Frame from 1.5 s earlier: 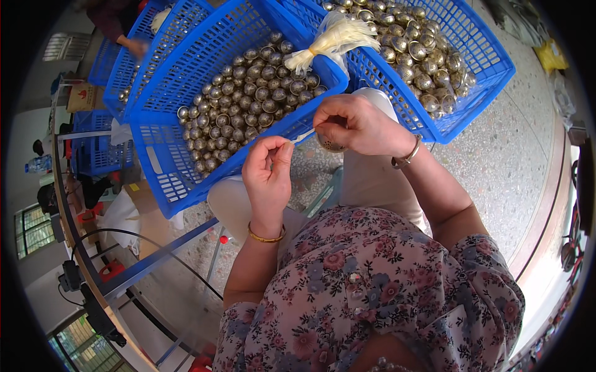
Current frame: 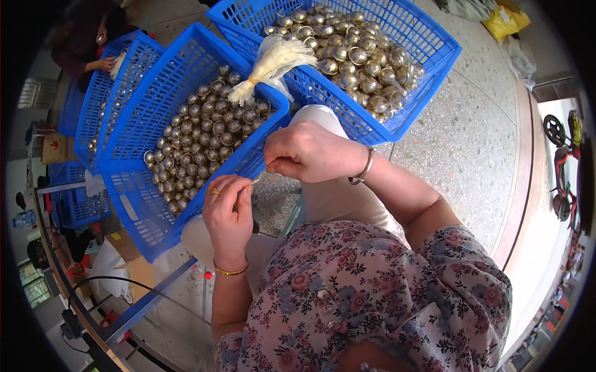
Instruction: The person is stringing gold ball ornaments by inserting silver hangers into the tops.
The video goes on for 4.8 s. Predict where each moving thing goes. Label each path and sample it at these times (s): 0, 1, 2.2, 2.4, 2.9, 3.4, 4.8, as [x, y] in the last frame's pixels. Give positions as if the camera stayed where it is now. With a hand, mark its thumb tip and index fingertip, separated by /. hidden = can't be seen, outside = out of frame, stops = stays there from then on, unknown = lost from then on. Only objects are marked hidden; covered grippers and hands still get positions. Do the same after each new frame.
sheer ribbon strand: [258, 178] [331, 65] hidden hidden hidden hidden hidden
sheer ribbon strand: hidden hidden hidden hidden [323, 26] [235, 132] [231, 174]
left hand: [252, 186]/[248, 184] [250, 189]/[251, 185] [242, 99]/[234, 84] [259, 91]/[250, 74] [252, 93]/[249, 83] [250, 136]/[261, 131] [233, 181]/[228, 173]
right hand: [276, 169]/[277, 164] [357, 70]/[354, 77] [286, 69]/[291, 65] [272, 64]/[277, 65] [346, 5]/[339, 8] [262, 157]/[257, 154] [242, 173]/[239, 173]

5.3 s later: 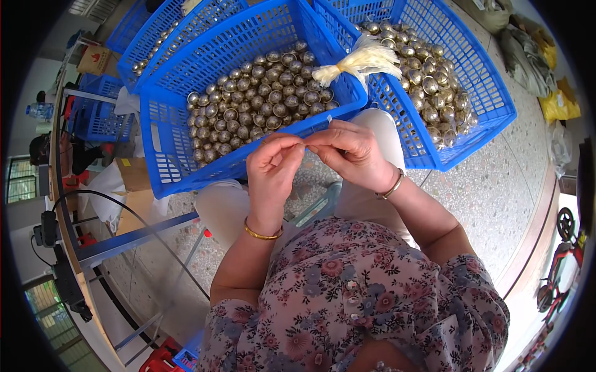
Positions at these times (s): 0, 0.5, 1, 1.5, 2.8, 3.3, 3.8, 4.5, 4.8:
gold ball ornament: hidden hidden hidden hidden hidden [223, 107] [284, 128] [297, 143] [296, 141]
sheer ribbon strand: [305, 143] [307, 146] [292, 148] [293, 156] hidden [284, 136] [299, 138] [312, 154] [306, 154]
left hand: [301, 149]/[301, 144] [298, 148]/[302, 148] [257, 143]/[254, 145] [289, 158]/[284, 160] [204, 141]/[208, 132] [224, 105]/[224, 101] [270, 131]/[270, 109] [290, 151]/[287, 126] [296, 152]/[295, 135]
right hand: [318, 148]/[309, 142] [323, 153]/[313, 147] [340, 159]/[327, 147] [303, 160]/[296, 154] [295, 134]/[290, 133] [289, 136]/[286, 137] [304, 141]/[301, 144] [315, 158]/[313, 162] [313, 158]/[310, 162]

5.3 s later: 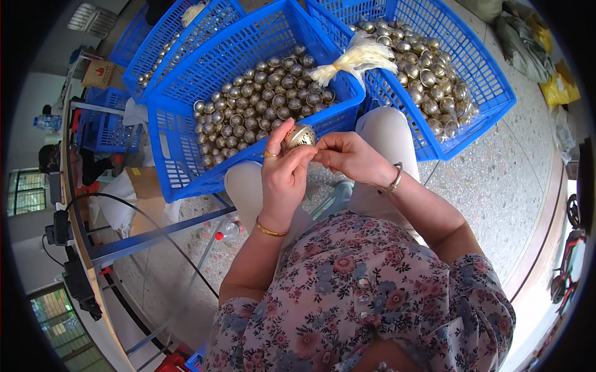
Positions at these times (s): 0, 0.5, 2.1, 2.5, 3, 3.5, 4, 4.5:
gold ball ornament: [300, 139] [307, 142] [297, 133] [315, 135] [328, 151] [341, 166] [337, 164] [329, 160]
sheer ribbon strand: [315, 152] [308, 151] [323, 166] [319, 165] [320, 137] [320, 150] [325, 148] [320, 140]
left hand: [311, 151]/[313, 146] [300, 144]/[304, 144] [310, 147]/[313, 137] [320, 159]/[321, 149] [322, 154]/[323, 147] [310, 144]/[314, 138] [322, 147]/[326, 144] [323, 149]/[324, 144]
right hand: [316, 156]/[313, 160] [314, 156]/[320, 149] [331, 128]/[327, 129] [331, 126]/[327, 129] [327, 133]/[323, 135] [325, 147]/[322, 144] [325, 137]/[324, 132] [326, 135]/[322, 117]

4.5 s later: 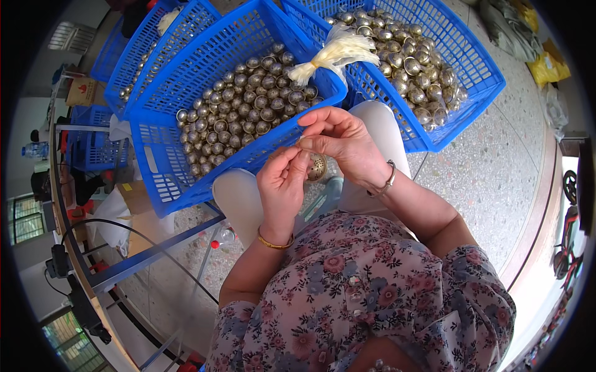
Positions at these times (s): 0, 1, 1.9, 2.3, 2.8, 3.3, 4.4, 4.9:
gold ball ornament: [313, 166] hidden [298, 170] [306, 171] [317, 172] [329, 173] [314, 163] hidden
sheer ribbon strand: [302, 147] [290, 146] [290, 148] [300, 140] [296, 146] [292, 152] [291, 154] [286, 143]
left hand: [306, 155]/[307, 150] [283, 142]/[288, 133] [291, 148]/[292, 143] [299, 149]/[303, 149] [294, 143]/[301, 141] [292, 150]/[288, 143] [285, 146]/[287, 143] [280, 136]/[284, 135]
right hand: [307, 142]/[302, 123] [293, 141]/[275, 118] [304, 149]/[302, 129] [315, 139]/[316, 139] [308, 164]/[310, 163] [312, 152]/[308, 151] [301, 153]/[327, 142] [296, 156]/[298, 140]

